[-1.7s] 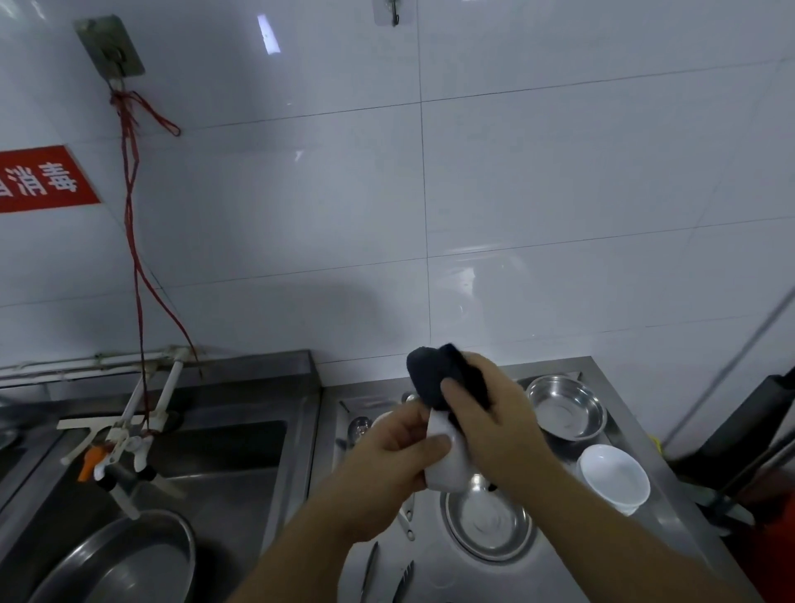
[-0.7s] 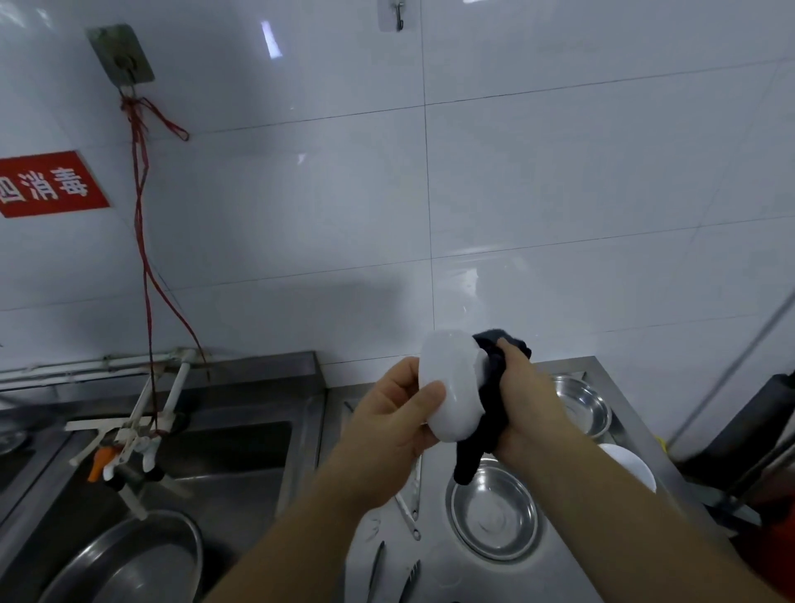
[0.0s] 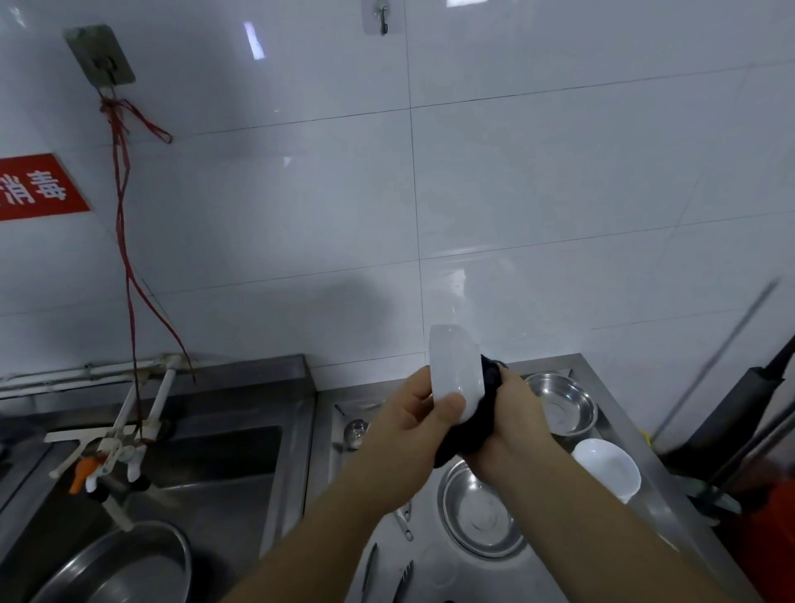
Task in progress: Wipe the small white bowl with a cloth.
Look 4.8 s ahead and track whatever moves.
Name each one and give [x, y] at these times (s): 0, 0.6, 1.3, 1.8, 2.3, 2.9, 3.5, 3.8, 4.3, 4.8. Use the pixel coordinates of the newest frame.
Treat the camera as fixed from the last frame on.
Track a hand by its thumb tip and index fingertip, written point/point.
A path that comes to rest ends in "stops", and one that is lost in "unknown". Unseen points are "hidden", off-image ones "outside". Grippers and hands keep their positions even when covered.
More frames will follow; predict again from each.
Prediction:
dark cloth: [477, 416] [469, 396] [491, 465] [509, 490] [565, 538] outside outside [776, 595] [714, 550] [713, 549]
small white bowl: [456, 370] [434, 370] [445, 425] [468, 441] [506, 481] [651, 561] [735, 559] [705, 572] [660, 564] [657, 565]
left hand: [457, 389]/[470, 361] [446, 395]/[459, 381] [469, 460]/[473, 453] [427, 448]/[434, 443] [463, 464]/[468, 456] [605, 528]/[618, 521] [701, 543]/[699, 537] [678, 562]/[675, 557] [629, 565]/[624, 558] [618, 565]/[621, 559]
right hand: [473, 366]/[460, 374] [478, 368]/[459, 364] [465, 403]/[473, 404] [497, 414]/[488, 424] [547, 482]/[555, 472] [717, 599]/[735, 586] [785, 569]/outside [747, 566]/[748, 543] [705, 561]/[705, 539] [695, 552]/[705, 534]

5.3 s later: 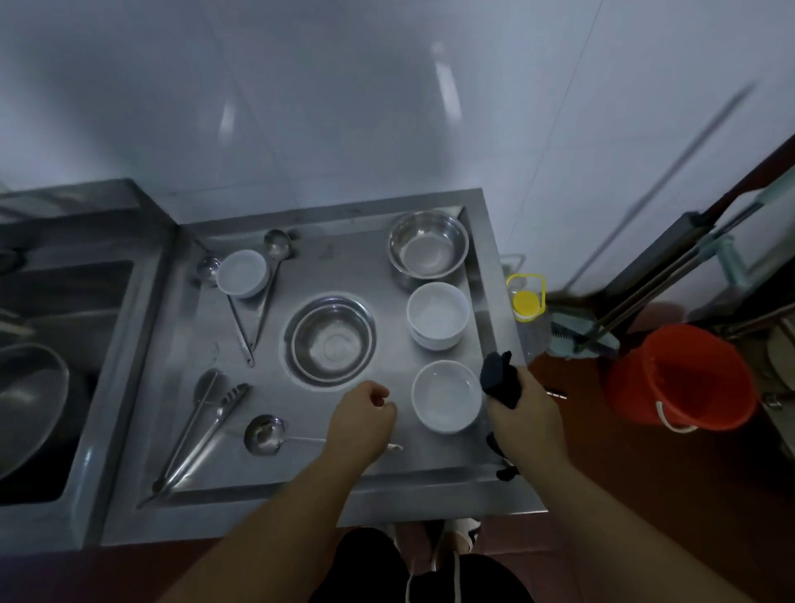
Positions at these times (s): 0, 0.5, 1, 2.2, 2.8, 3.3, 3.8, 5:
dark cloth: [499, 383] [343, 359] [248, 341] [260, 284] [157, 267] [95, 269] [116, 357] outside
small white bowl: [242, 274] [242, 274] [242, 274] [236, 283] [167, 281] [100, 282] [58, 289] outside
left hand: [388, 402]/[387, 391] [274, 379]/[278, 368] [192, 357]/[201, 349] [221, 289]/[223, 293] [153, 283]/[168, 283] [37, 259]/[122, 268] outside/[83, 259] outside/[2, 227]
right hand: [491, 396]/[494, 391] [342, 364]/[339, 368] [249, 349]/[245, 346] [255, 288]/[255, 276] [160, 274]/[155, 251] [93, 286]/[75, 259] [35, 293]/[55, 301] outside

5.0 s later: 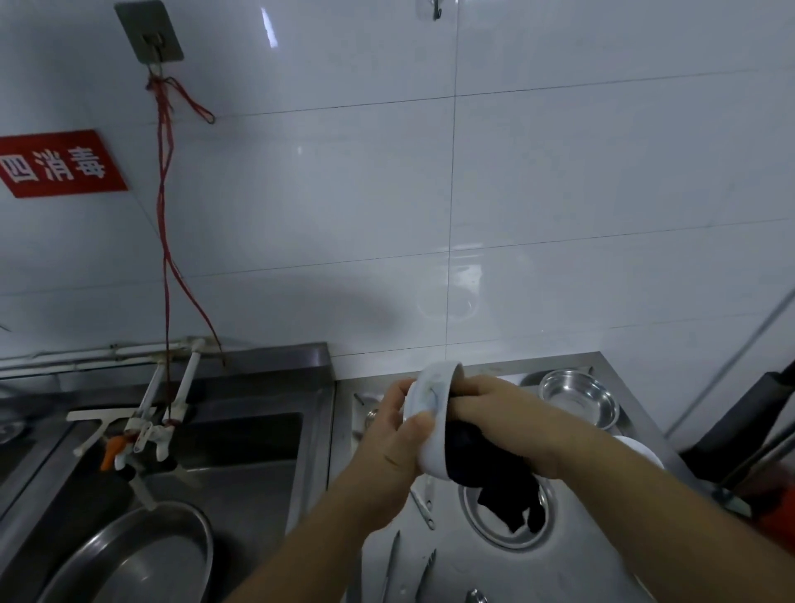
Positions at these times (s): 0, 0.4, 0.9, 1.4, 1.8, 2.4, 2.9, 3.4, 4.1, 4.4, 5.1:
dark cloth: [489, 470] [495, 442] [503, 448] [492, 442] [516, 377] [483, 332] [514, 395] [506, 415] [511, 420] [510, 430] [545, 424]
small white bowl: [432, 418] [459, 411] [470, 393] [462, 373] [444, 366] [477, 391] [493, 370] [500, 361] [510, 356] [507, 360] [506, 388]
left hand: [444, 405]/[439, 386] [480, 414]/[458, 390] [494, 414]/[451, 351] [421, 388]/[442, 380] [429, 369]/[435, 358] [467, 387]/[480, 377] [482, 387]/[490, 364] [502, 366]/[501, 340] [506, 388]/[515, 363] [495, 374]/[512, 356] [528, 428]/[534, 418]
right hand: [433, 401]/[417, 407] [476, 377]/[459, 379] [485, 348]/[465, 370] [508, 352]/[460, 387] [522, 340]/[513, 346] [483, 329]/[470, 324] [494, 334]/[484, 352] [504, 341]/[477, 357] [517, 344]/[498, 360] [507, 350]/[489, 366] [563, 355]/[546, 359]

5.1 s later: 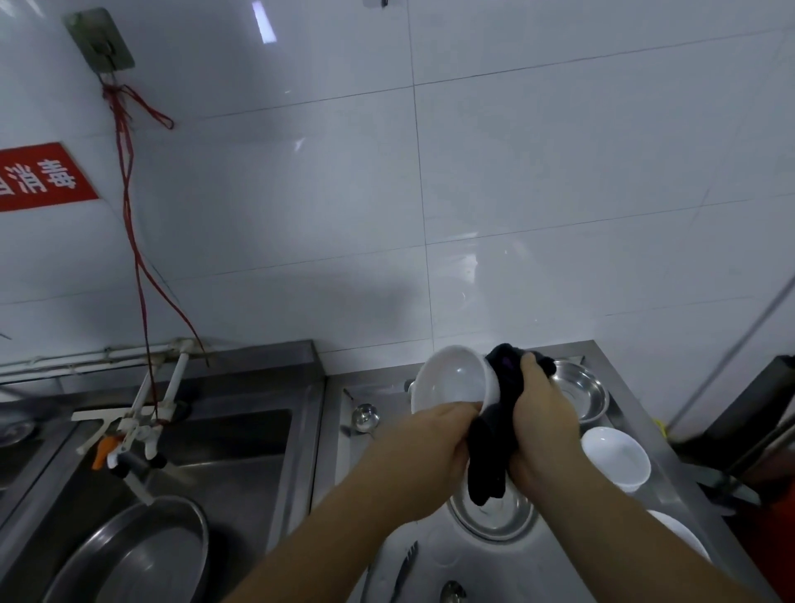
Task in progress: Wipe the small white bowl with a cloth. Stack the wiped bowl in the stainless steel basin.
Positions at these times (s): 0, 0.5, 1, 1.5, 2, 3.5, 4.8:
dark cloth: [496, 423] [533, 476] [570, 536] outside [744, 571] outside outside
small white bowl: [453, 388] [496, 431] [522, 481] [632, 549] [691, 549] [677, 547] [677, 547]
left hand: [473, 428]/[482, 417] [509, 469]/[510, 439] [475, 481]/[479, 476] [587, 536]/[589, 523] [646, 544]/[648, 541] outside/[569, 589] [609, 562]/[608, 576]
right hand: [514, 352]/[500, 356] [527, 410]/[520, 415] [564, 465]/[560, 463] [679, 562]/[699, 546] [736, 546]/[749, 524] outside/[634, 600] [738, 584]/[725, 596]

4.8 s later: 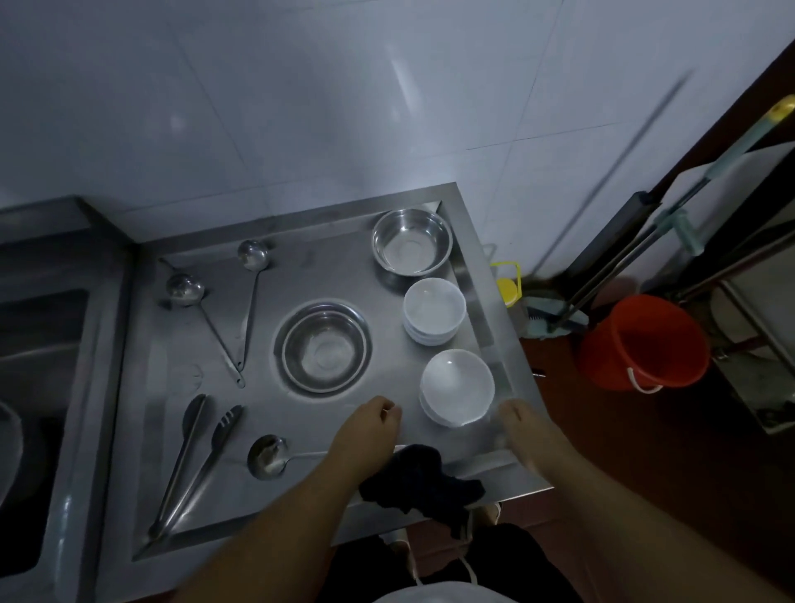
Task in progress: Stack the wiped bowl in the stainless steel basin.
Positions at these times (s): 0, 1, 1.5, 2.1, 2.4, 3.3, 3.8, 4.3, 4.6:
small white bowl: [457, 385] [457, 385] [471, 352] [436, 213] [415, 203] [412, 211] stops
stack of white bowls: [451, 399] [455, 400] [467, 368] [435, 244] [416, 233] [414, 240] stops
stack of white bowls: [434, 311] [434, 311] [434, 311] [434, 311] [434, 311] [434, 311] [435, 310] [437, 306] [433, 246]
left hand: [396, 405]/[396, 415] [420, 385]/[433, 393] [428, 352]/[441, 356] [402, 208]/[409, 232] [388, 197]/[399, 218] [390, 216]/[399, 220] [402, 304]/[412, 307] [408, 305]/[420, 305] [400, 248]/[411, 251]
right hand: [505, 405]/[498, 412] [478, 374]/[467, 381] [493, 335]/[482, 343] [458, 196]/[449, 224] [436, 188]/[431, 213] [436, 211]/[431, 224] [458, 288]/[448, 302] [464, 299]/[453, 308] [465, 227]/[451, 246]

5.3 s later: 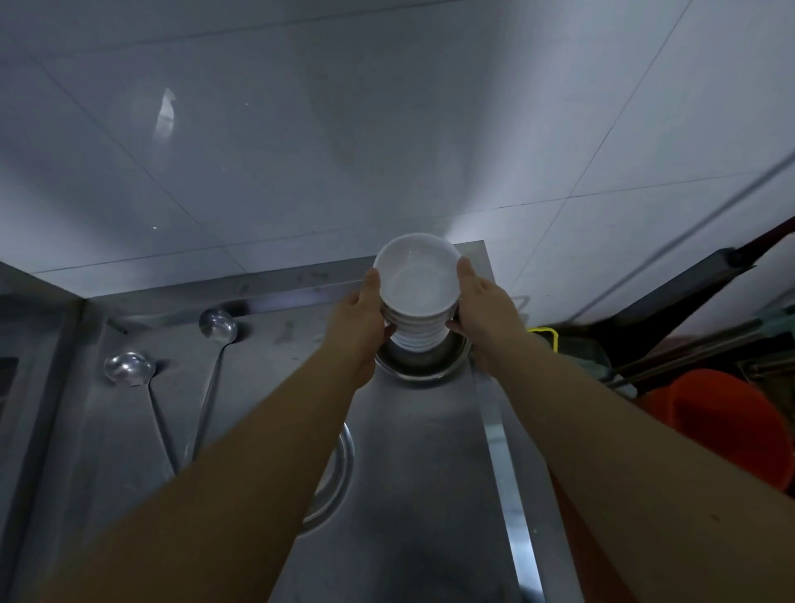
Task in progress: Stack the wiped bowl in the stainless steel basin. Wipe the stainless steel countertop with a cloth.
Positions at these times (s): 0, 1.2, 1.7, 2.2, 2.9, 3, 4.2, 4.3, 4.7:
dark cloth: outside outside outside outside outside outside [466, 567] [500, 548] [467, 599]
stack of white bowls: [419, 283] [415, 303] stops
left hand: [371, 271]/[388, 284] outside outside outside outside outside outside/[279, 572] [278, 600]/[281, 565] [287, 591]/[293, 557]
right hand: [462, 256]/[448, 286] outside/[432, 600] outside outside outside outside [435, 602]/[439, 547] [460, 575]/[482, 529] outside/[442, 589]

